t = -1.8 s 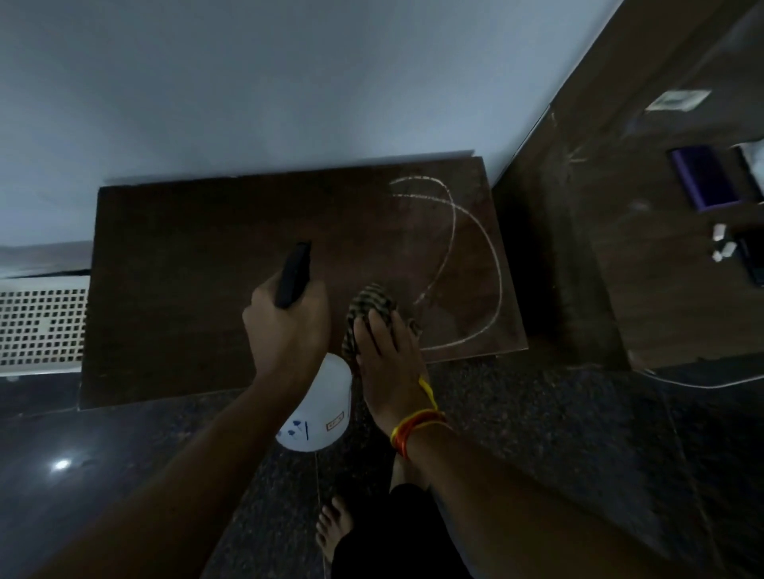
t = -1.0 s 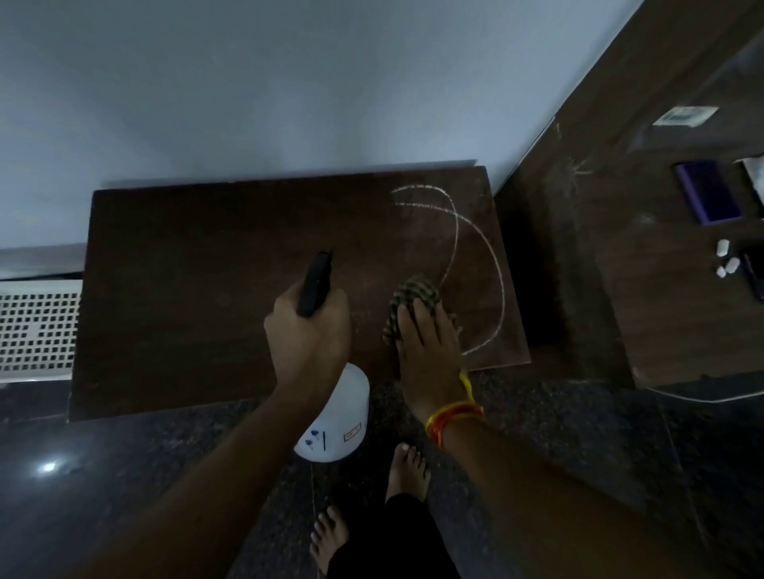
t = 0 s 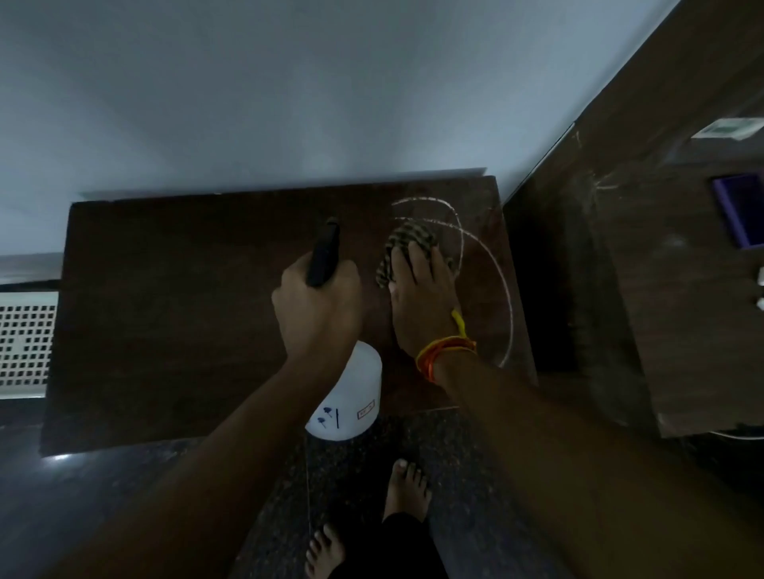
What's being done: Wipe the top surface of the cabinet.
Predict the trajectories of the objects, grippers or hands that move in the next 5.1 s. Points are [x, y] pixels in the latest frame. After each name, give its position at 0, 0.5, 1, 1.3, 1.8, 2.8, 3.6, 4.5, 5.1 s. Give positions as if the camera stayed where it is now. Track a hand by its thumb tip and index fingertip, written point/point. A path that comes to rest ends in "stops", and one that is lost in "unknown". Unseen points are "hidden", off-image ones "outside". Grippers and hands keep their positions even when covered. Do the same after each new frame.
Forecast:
white spray bottle with black trigger head: [353, 380] [355, 355] [350, 344] [345, 328] [355, 320] [348, 374] [394, 497] [449, 470] [461, 447]
dark checkered cloth: [409, 247] [405, 213] [401, 189] [399, 215] [405, 200] [430, 229] [450, 342] [495, 325] [509, 334]
left hand: [342, 265]/[348, 276] [342, 247]/[347, 250] [337, 239]/[341, 240] [332, 227]/[335, 228] [341, 219]/[345, 219] [338, 261]/[343, 267] [386, 369]/[394, 387] [427, 346]/[441, 361] [441, 325]/[454, 338]
right hand: [396, 287]/[403, 253] [392, 252]/[398, 221] [389, 224]/[393, 199] [387, 256]/[392, 223] [393, 232]/[398, 208] [414, 270]/[419, 239] [437, 385]/[439, 351] [478, 368]/[485, 330] [490, 380]/[500, 342]

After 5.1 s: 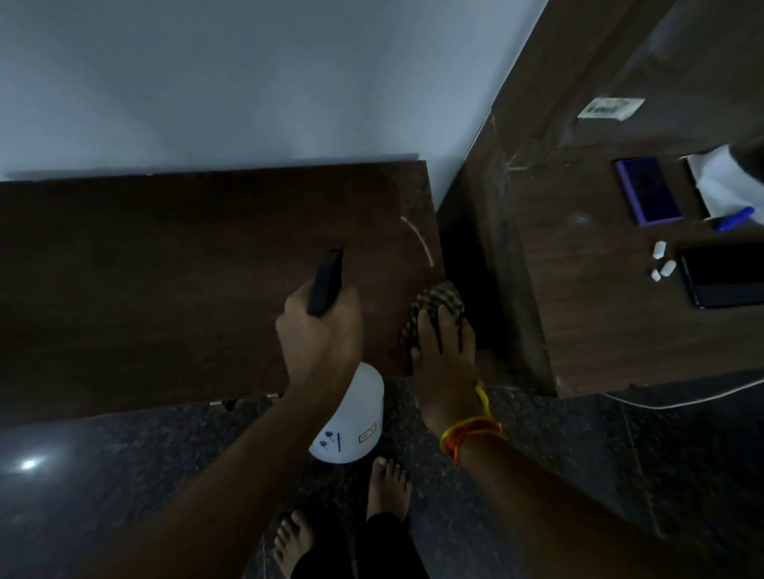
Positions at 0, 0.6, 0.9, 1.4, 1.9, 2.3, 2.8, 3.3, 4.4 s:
white spray bottle with black trigger head: [356, 401] [353, 353] [355, 330] [352, 305] [331, 300] [316, 312] [295, 360] [209, 505] [90, 573]
dark checkered cloth: [436, 309] [427, 256] [421, 203] [409, 179] [405, 161] [385, 167] [412, 229] [404, 312] [281, 317]
left hand: [343, 289]/[351, 299] [343, 250]/[347, 252] [340, 230]/[343, 230] [337, 211]/[341, 209] [316, 203]/[318, 200] [300, 211]/[306, 218] [278, 254]/[282, 256] [205, 378]/[201, 406] [97, 440]/[78, 477]
right hand: [418, 354]/[428, 316] [410, 293]/[419, 258] [405, 239]/[412, 209] [393, 210]/[399, 188] [391, 193]/[399, 172] [372, 205]/[376, 181] [398, 266]/[403, 240] [382, 350]/[396, 319] [264, 354]/[271, 317]

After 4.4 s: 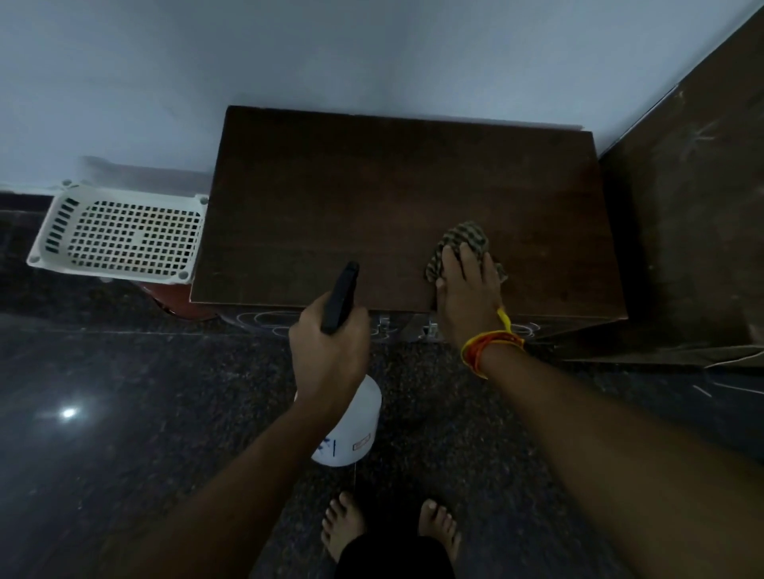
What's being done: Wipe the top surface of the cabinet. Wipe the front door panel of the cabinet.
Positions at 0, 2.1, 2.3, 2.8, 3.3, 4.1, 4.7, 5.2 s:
white spray bottle with black trigger head: [357, 409] hidden [356, 450] [339, 474] [322, 465] [303, 479] [340, 469] [334, 468]
dark checkered cloth: [463, 248] hidden [436, 303] [410, 355] [391, 363] [379, 371] [390, 379] [380, 382]

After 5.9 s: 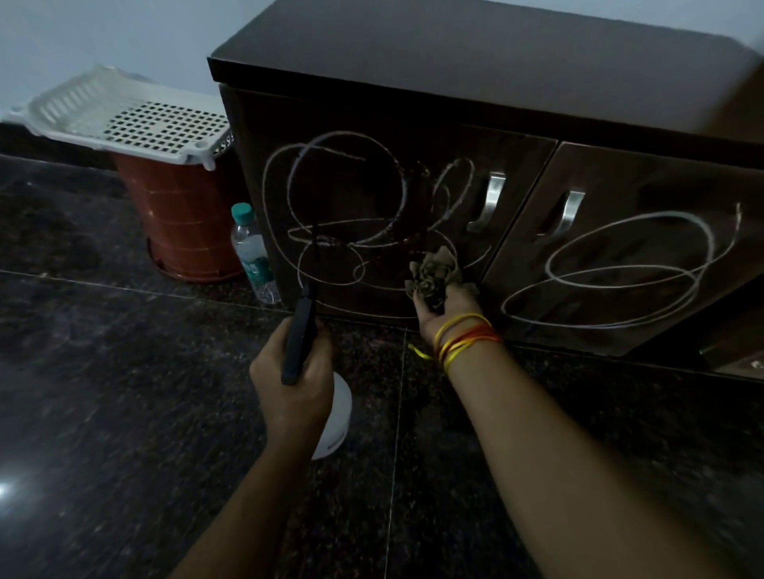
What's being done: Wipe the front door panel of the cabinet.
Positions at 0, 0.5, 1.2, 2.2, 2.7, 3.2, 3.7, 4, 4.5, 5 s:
white spray bottle with black trigger head: [331, 406] [330, 406] [328, 373] [334, 375] [336, 369] [342, 372] [328, 347] [314, 346] [269, 325] [228, 317]
dark checkered cloth: [433, 277] [418, 240] [437, 161] [466, 132] [486, 112] [465, 138] [446, 129] [416, 125] [344, 117] [314, 108]
left hand: [316, 332]/[319, 353] [314, 334]/[317, 349] [313, 297]/[312, 318] [322, 300]/[321, 324] [324, 295]/[324, 320] [326, 303]/[325, 323] [315, 264]/[313, 283] [300, 260]/[301, 282] [258, 228]/[253, 250] [205, 217]/[216, 232]
right hand: [442, 274]/[442, 278] [427, 257]/[439, 250] [436, 174]/[434, 174] unknown

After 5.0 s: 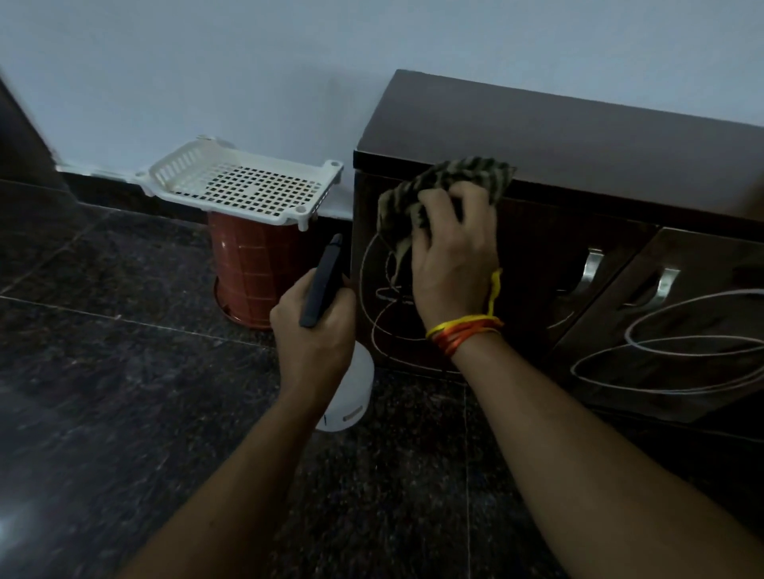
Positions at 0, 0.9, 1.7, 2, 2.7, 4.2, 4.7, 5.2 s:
white spray bottle with black trigger head: [350, 378] [338, 378] [323, 396] [324, 405] [324, 410] [326, 400] [328, 399] [347, 393]
dark checkered cloth: [436, 192] [405, 185] [382, 263] [381, 255] [371, 299] [386, 354] [393, 348] [418, 335]
left hand: [339, 286]/[338, 297] [331, 285]/[332, 294] [322, 304]/[322, 316] [322, 324]/[321, 333] [322, 331]/[321, 341] [321, 323]/[322, 336] [327, 324]/[328, 331] [353, 319]/[351, 326]
right hand: [428, 226]/[426, 204] [400, 219]/[389, 196] [378, 291]/[369, 282] [380, 283]/[369, 269] [372, 326]/[363, 314] [396, 377]/[387, 361] [401, 370]/[399, 366] [425, 361]/[420, 352]

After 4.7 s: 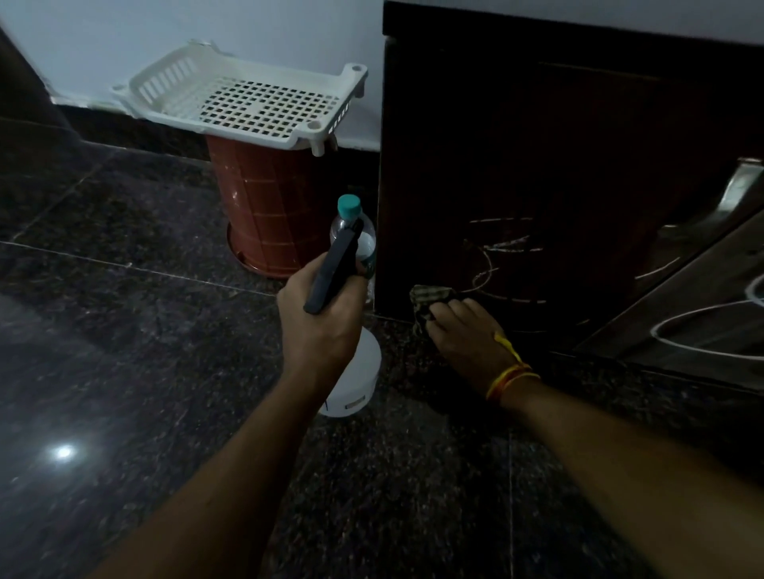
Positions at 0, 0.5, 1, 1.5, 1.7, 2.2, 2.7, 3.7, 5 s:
white spray bottle with black trigger head: [355, 364] [378, 358] [406, 354] [410, 356] [404, 351] [408, 352] [416, 350] [432, 353] [444, 359]
dark checkered cloth: [430, 302] [462, 287] [470, 263] [480, 251] [497, 195] [515, 178] [526, 195] [604, 158] hidden
left hand: [353, 272]/[353, 282] [385, 265]/[383, 275] [413, 261]/[415, 263] [420, 260]/[414, 267] [405, 255]/[404, 263] [410, 246]/[404, 258] [425, 243]/[408, 256] [441, 252]/[429, 261] [454, 270]/[439, 280]
right hand: [440, 327]/[437, 323] [470, 317]/[464, 307] [476, 296]/[474, 283] [480, 281]/[481, 271] [513, 222]/[498, 212] [534, 212]/[516, 189] [539, 226]/[524, 204] [601, 198]/[606, 159] unknown

